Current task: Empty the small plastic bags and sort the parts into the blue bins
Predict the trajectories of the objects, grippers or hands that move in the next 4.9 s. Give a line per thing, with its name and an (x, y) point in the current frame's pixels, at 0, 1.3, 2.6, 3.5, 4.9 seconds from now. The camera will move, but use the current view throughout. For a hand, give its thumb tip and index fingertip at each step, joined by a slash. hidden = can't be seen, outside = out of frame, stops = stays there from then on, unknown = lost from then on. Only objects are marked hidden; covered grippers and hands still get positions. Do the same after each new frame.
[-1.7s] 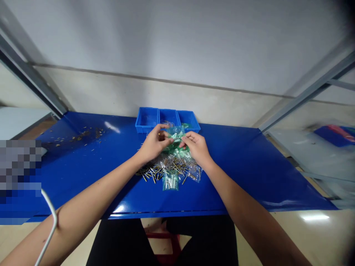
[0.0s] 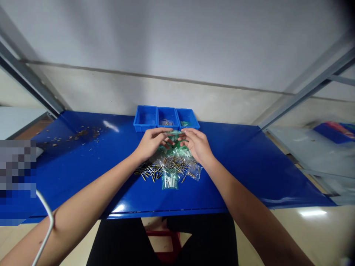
small green plastic bag of parts: (175, 134) (186, 123) (186, 123) (186, 123) hidden
small green plastic bag of parts: hidden (174, 139) (178, 138) (174, 140) (190, 118)
left hand: (169, 134)/(174, 132) (170, 144)/(174, 139) (171, 140)/(173, 134) (168, 137)/(169, 137) (171, 141)/(175, 142)
right hand: (182, 131)/(182, 132) (191, 129)/(191, 128) (177, 135)/(183, 137) (180, 130)/(179, 137) (190, 128)/(193, 122)

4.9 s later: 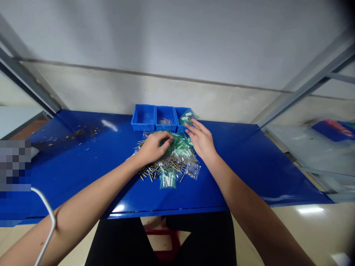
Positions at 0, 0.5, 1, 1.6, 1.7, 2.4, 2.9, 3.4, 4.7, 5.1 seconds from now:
small clear plastic bag of parts: hidden hidden (175, 138) (173, 136) (173, 136) (174, 137) (172, 137) (173, 137) (167, 122) (165, 121)
left hand: (170, 140)/(173, 141) (179, 157)/(181, 147) (169, 138)/(174, 132) (172, 140)/(171, 133) (173, 139)/(172, 134) (174, 142)/(172, 133) (172, 141)/(170, 131) (169, 139)/(173, 138) (164, 139)/(171, 123) (172, 148)/(175, 139)
right hand: (189, 126)/(192, 120) (185, 129)/(187, 128) (180, 132)/(181, 130) (175, 134)/(178, 134) (174, 135)/(178, 136) (174, 135)/(178, 135) (174, 136)/(177, 136) (175, 134)/(177, 136) (177, 130)/(180, 136) (179, 129)/(181, 135)

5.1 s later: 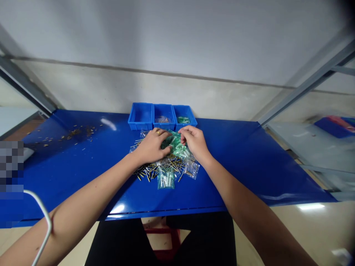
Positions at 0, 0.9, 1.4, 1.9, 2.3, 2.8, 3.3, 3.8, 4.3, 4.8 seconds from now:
small green plastic bag of parts: hidden (173, 140) (171, 134) (172, 132) (173, 133) (171, 133) (173, 138) (173, 135) (173, 131) (183, 118)
left hand: (170, 147)/(173, 137) (167, 140)/(172, 141) (168, 135)/(168, 130) (168, 136)/(167, 128) (170, 135)/(166, 136) (167, 135)/(165, 135) (171, 138)/(168, 136) (168, 135)/(168, 134) (164, 130)/(166, 128) (171, 146)/(174, 141)
right hand: (176, 128)/(179, 134) (181, 144)/(172, 139) (173, 132)/(175, 135) (172, 136)/(175, 136) (173, 136)/(176, 136) (174, 133)/(179, 140) (173, 132)/(175, 130) (171, 134)/(175, 128) (178, 131)/(177, 133) (182, 128)/(182, 128)

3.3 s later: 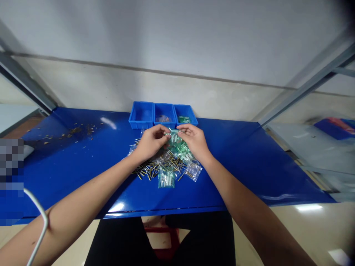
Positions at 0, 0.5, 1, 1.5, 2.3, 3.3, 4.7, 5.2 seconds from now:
small green plastic bag of parts: (174, 137) (174, 134) (174, 130) (184, 118) stops
handful of metal pins: (174, 163) (174, 163) (174, 163) (174, 163) hidden hidden (166, 132) hidden
left hand: (172, 137)/(169, 135) (169, 134)/(169, 133) (165, 129)/(167, 127) (172, 145)/(175, 140) (183, 169)/(178, 159) (182, 157)/(183, 159) (168, 130)/(170, 130) (184, 143)/(181, 141)
right hand: (174, 131)/(176, 129) (172, 133)/(176, 127) (179, 130)/(178, 132) (183, 127)/(183, 127) (181, 133)/(178, 134) (181, 135)/(178, 134) (178, 122)/(167, 134) (176, 130)/(175, 131)

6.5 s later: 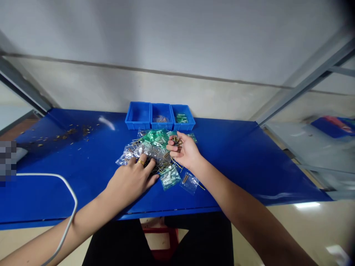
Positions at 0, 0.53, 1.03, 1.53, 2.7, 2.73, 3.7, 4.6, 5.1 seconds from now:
handful of metal pins: (177, 142) (176, 143) (176, 144) hidden hidden hidden hidden (184, 138) (182, 141)
left hand: (153, 172)/(150, 165) (151, 165)/(150, 169) (147, 148)/(145, 154) (179, 133)/(176, 135) (182, 142)/(180, 144) (182, 142)/(180, 144) (185, 139)/(185, 131) (186, 139)/(186, 134) (181, 131)/(183, 129)

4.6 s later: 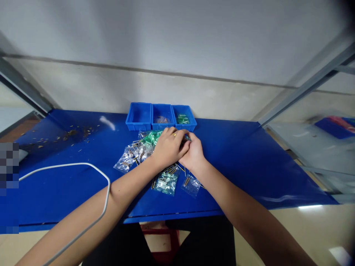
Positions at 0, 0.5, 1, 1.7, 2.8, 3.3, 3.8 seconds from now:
handful of metal pins: (186, 140) (183, 143) (180, 144) (176, 146) (178, 142) hidden hidden
left hand: (187, 140)/(188, 136) (183, 133)/(184, 131) (167, 124)/(170, 120) (146, 115)/(148, 118) (135, 122)/(137, 121) (132, 118)/(134, 121) (133, 118)/(135, 124)

